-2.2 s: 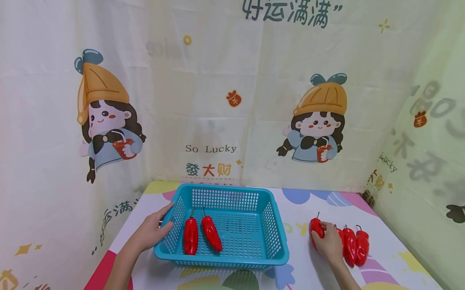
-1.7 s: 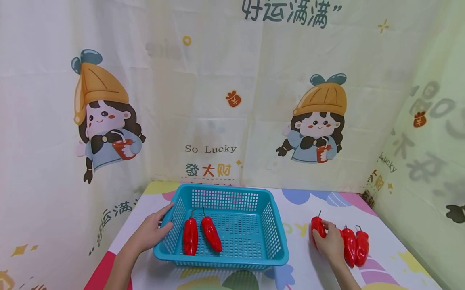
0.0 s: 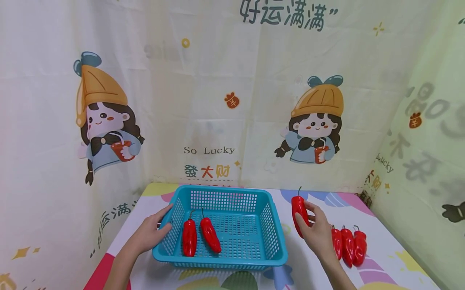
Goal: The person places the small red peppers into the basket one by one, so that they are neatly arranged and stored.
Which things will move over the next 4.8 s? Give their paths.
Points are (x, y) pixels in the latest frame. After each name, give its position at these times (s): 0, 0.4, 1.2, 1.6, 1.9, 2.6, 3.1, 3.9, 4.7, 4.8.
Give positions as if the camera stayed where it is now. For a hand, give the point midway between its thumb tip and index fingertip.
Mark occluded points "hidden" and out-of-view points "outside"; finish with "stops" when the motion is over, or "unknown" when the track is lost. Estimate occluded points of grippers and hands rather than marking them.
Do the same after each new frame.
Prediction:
small red pepper: (299, 214) (294, 214) (277, 214) (270, 216) (262, 218) (251, 219) (244, 221) (230, 225) (218, 240) (218, 240)
right hand: (302, 213) (296, 212) (279, 213) (270, 214) (262, 215) (251, 216) (242, 218) (228, 222) (222, 228) (223, 228)

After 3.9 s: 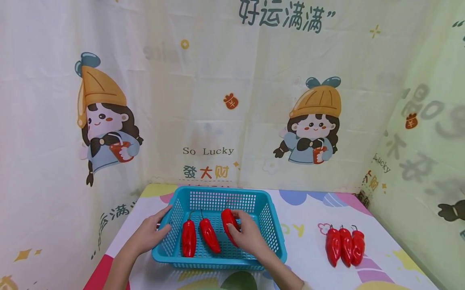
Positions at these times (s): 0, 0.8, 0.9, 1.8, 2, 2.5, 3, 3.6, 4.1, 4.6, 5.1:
small red pepper: (230, 226) (218, 241) stops
right hand: (228, 223) (222, 228) (222, 229) (227, 218) (229, 218) (238, 217) (251, 217) (266, 217) (282, 214) (297, 214) (313, 215)

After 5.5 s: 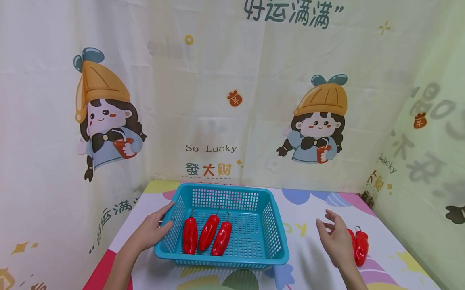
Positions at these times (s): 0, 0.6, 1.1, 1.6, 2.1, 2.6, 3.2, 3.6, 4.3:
small red pepper: (337, 245) (337, 245) (335, 246) (334, 244) (329, 241) (329, 240) (331, 236) (326, 229) (317, 220)
right hand: (325, 218) (334, 226) (338, 235) (338, 238) (332, 239) (332, 238) (334, 232) (329, 225) (320, 215)

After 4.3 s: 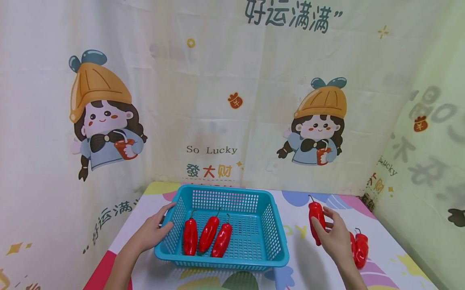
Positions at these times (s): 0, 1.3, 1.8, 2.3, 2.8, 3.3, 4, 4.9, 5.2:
small red pepper: (317, 222) (291, 215) (280, 215) (270, 218) (260, 222) (253, 225) (242, 236) (243, 241) (243, 240)
right hand: (321, 217) (294, 210) (282, 211) (270, 213) (260, 216) (252, 219) (241, 230) (242, 225) (247, 221)

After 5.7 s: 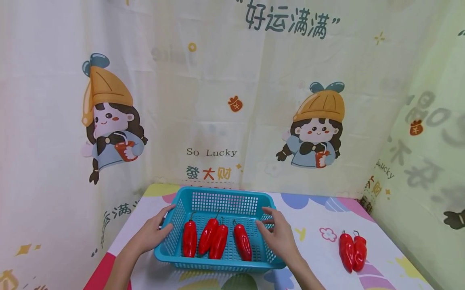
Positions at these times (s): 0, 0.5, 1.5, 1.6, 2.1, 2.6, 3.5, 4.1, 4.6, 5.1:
small red pepper: (347, 252) (347, 252) (347, 252) (347, 252) (347, 252) (347, 252) (347, 252) (345, 244) (346, 244) (340, 243)
right hand: (260, 217) (276, 215) (300, 219) (301, 219) (309, 222) (318, 227) (337, 234) (342, 239) (344, 242) (340, 245)

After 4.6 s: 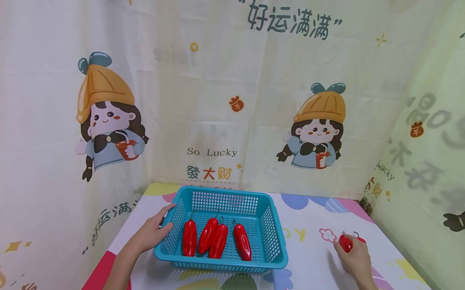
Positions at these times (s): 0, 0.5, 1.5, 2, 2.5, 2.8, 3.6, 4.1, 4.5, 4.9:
small red pepper: (346, 245) (340, 244) (338, 246) (337, 240) (332, 235) (328, 231) (317, 223) (312, 221) (306, 218) (301, 218)
right hand: (343, 243) (340, 246) (341, 246) (339, 239) (334, 234) (331, 231) (319, 224) (314, 222) (308, 220) (302, 220)

